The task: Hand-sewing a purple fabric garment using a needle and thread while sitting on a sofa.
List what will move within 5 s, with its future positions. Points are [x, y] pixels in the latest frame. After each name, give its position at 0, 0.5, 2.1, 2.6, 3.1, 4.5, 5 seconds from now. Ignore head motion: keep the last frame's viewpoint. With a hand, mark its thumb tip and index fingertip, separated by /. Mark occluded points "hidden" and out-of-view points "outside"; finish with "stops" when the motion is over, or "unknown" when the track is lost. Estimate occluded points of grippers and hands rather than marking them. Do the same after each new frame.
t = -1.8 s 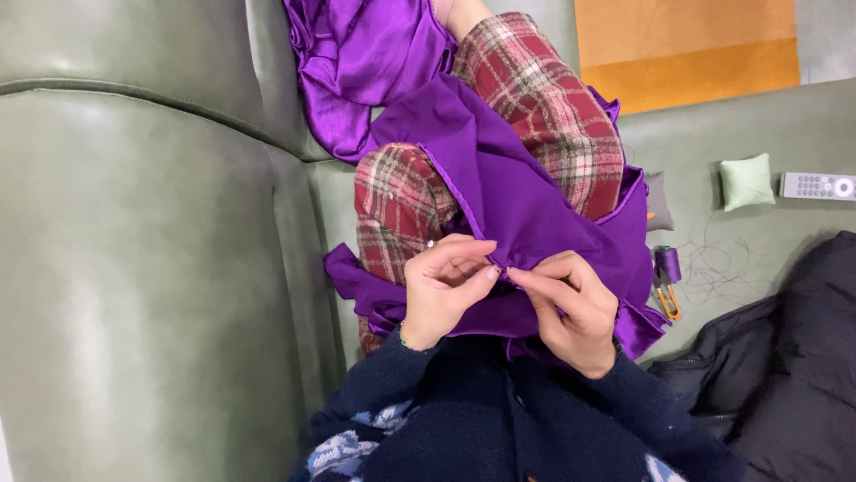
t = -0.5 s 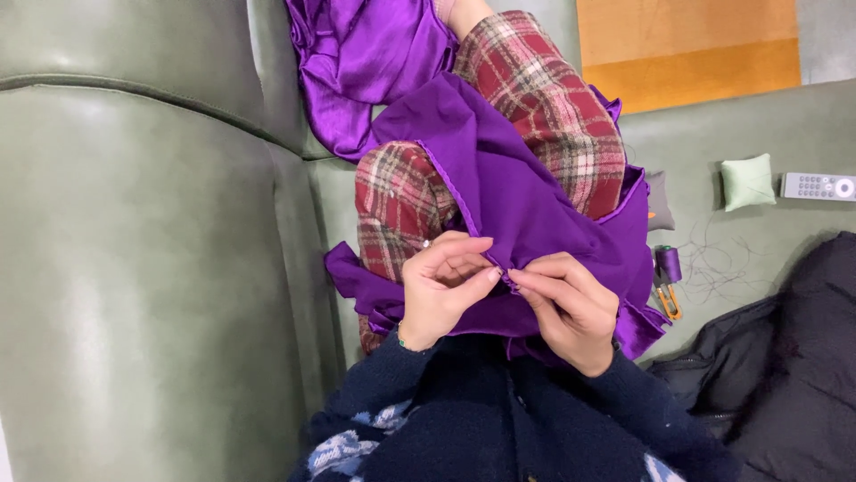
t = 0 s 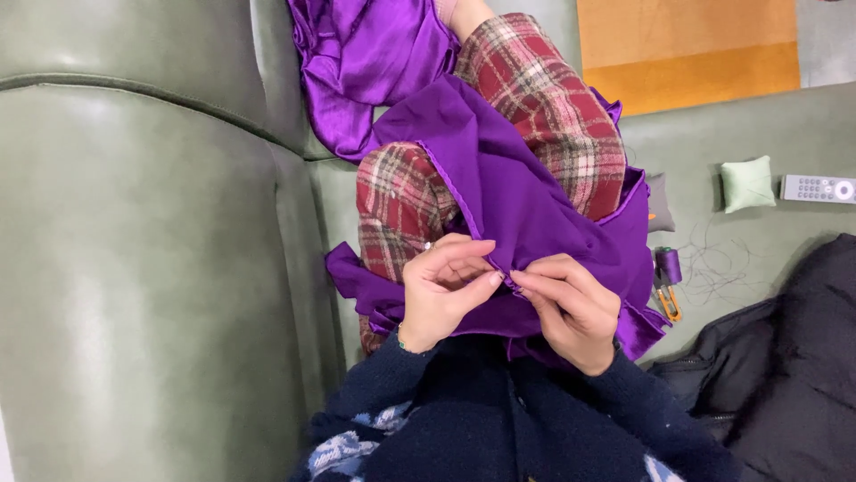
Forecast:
sewing needle with thread: [508, 274] [512, 278] [678, 127] hidden hidden [563, 310] [564, 297]
left hand: [499, 276]/[489, 241] [502, 281]/[492, 246] [516, 284]/[526, 272] [490, 273]/[487, 285] [488, 257]/[496, 259] [512, 269]/[494, 223] [524, 294]/[522, 264]
right hand: [520, 280]/[514, 274] [522, 276]/[517, 278] [678, 128]/[679, 145] unknown

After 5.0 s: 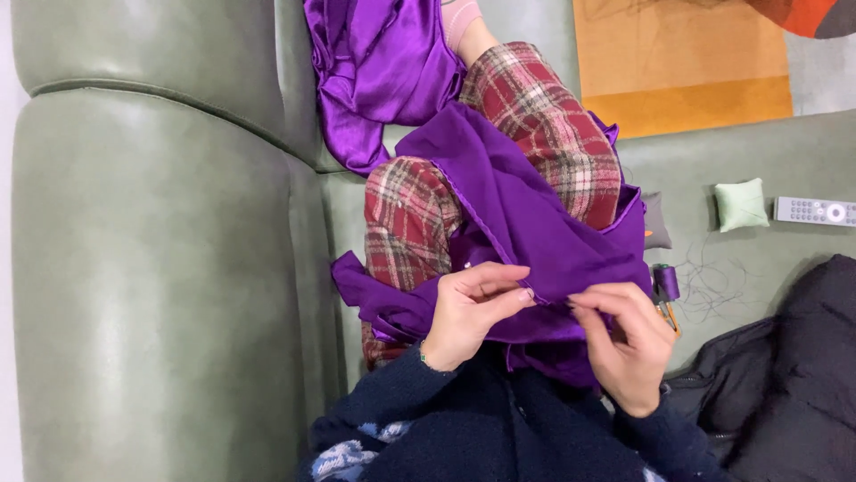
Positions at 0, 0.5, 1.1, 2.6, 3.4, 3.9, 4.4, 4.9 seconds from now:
sewing needle with thread: [566, 301] [537, 297] [536, 298] [528, 296] stops
left hand: [528, 299]/[526, 270] [526, 299]/[521, 269] [527, 299]/[523, 275] [516, 292]/[511, 262] stops
right hand: [578, 299]/[576, 299] [550, 307]/[546, 295] [544, 310]/[544, 296] [541, 301]/[534, 296] [539, 303]/[534, 298] [543, 302]/[534, 296] [535, 303]/[532, 300] [541, 300]/[537, 295]

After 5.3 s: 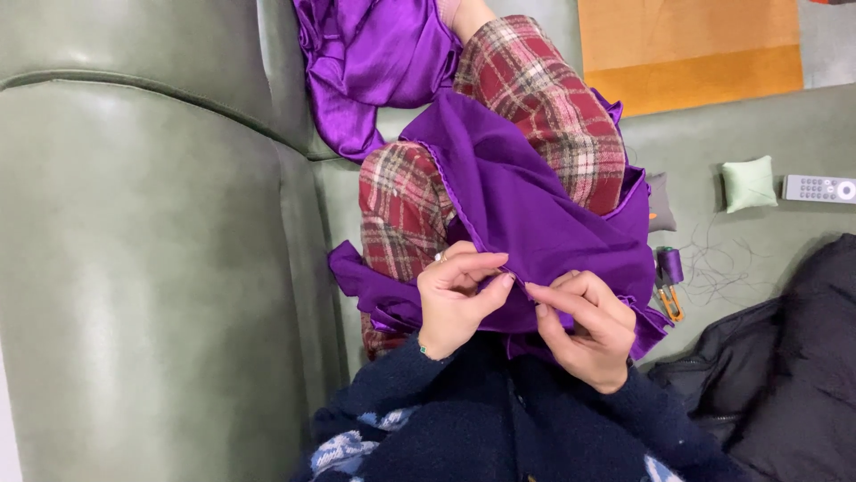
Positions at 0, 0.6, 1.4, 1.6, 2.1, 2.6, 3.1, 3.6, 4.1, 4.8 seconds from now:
purple satin garment: [535, 237] [533, 238] [530, 238] [530, 238] [531, 237] [530, 237] [529, 238] [527, 239] [527, 238] [518, 224]
sewing needle with thread: [524, 287] [519, 287] [517, 292] [519, 288] [514, 282] [512, 284] [511, 285] [512, 288] [511, 287] [520, 262]
left hand: [510, 278]/[503, 254] [508, 286]/[501, 256] [506, 294]/[500, 250] [508, 290]/[498, 241] [498, 277]/[493, 248] [502, 285]/[495, 249] [498, 283]/[489, 250] [502, 289]/[493, 250] [507, 290]/[501, 250] [519, 273]/[525, 247]
right hand: [538, 293]/[533, 286] [535, 294]/[525, 288] [524, 291]/[524, 292] [522, 288]/[524, 287] [532, 285]/[522, 282] [529, 286]/[521, 284] [529, 293]/[521, 285] [525, 290]/[519, 289] [527, 280]/[520, 287] [530, 259]/[531, 249]

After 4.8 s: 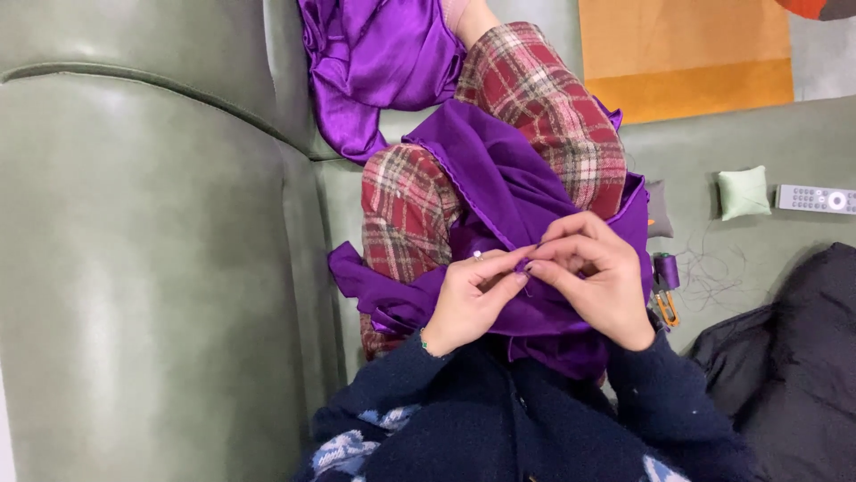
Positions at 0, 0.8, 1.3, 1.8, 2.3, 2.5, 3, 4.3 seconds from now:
purple satin garment: [524, 225] [526, 247] [529, 246] [541, 245] [547, 235] [562, 230] [541, 224] [555, 221]
sewing needle with thread: [527, 262] hidden hidden hidden hidden hidden hidden [558, 275]
left hand: [525, 274]/[531, 248] [515, 284]/[519, 290] [520, 287]/[523, 292] [503, 251]/[515, 245] [506, 206]/[533, 221] [435, 95]/[466, 101] [389, 73]/[376, 65] [542, 276]/[539, 249]

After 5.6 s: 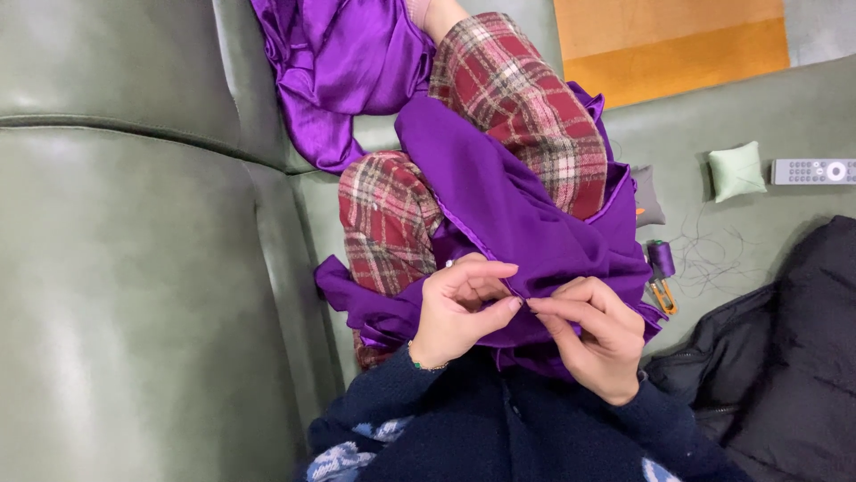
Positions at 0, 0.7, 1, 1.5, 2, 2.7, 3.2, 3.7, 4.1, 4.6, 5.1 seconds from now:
sewing needle with thread: [526, 303] [517, 298] [516, 303] [515, 307] [518, 300] [508, 305] [505, 306] [506, 309] [507, 301] stops
left hand: [518, 304]/[513, 270] [506, 293]/[500, 268] [506, 301]/[503, 269] [507, 308]/[502, 273] [499, 292]/[495, 269] [497, 301]/[494, 270] [496, 303]/[493, 273] [498, 310]/[492, 278] [500, 303]/[489, 270] [489, 296]/[483, 269] [492, 301]/[486, 270]
right hand: [538, 306]/[535, 300] [536, 307]/[524, 296] [537, 309]/[525, 302] [531, 310]/[523, 307] [534, 305]/[524, 299] [527, 311]/[516, 305] [528, 311]/[514, 304] [520, 313]/[515, 307] [518, 306]/[515, 299] stops

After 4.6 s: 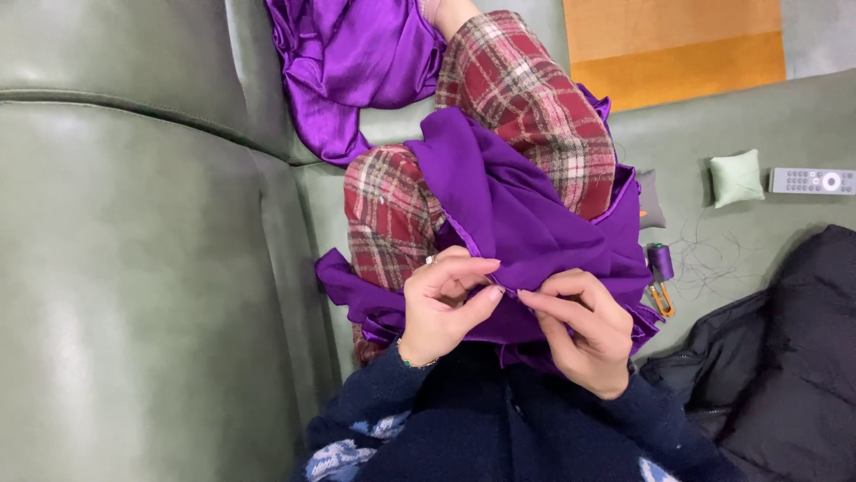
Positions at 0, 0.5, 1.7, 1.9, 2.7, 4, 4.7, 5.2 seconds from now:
purple satin garment: [522, 238] [520, 240] [520, 241] [517, 236] [531, 252] [539, 266] [528, 229] [563, 236]
sewing needle with thread: [516, 293] [512, 297] [524, 282] [532, 278] [678, 230] outside [574, 292] [692, 320]
left hand: [499, 291]/[494, 264] [502, 296]/[496, 266] [520, 295]/[519, 260] [518, 286]/[522, 254] [537, 308]/[537, 307] [502, 271]/[492, 292] [539, 243]/[557, 249] [574, 252]/[581, 225]
right hand: [536, 300]/[526, 294] [530, 300]/[521, 296] [533, 273]/[531, 282] [539, 279]/[546, 266] [664, 241]/[666, 253] outside [586, 285]/[579, 295] [706, 303]/[705, 323]

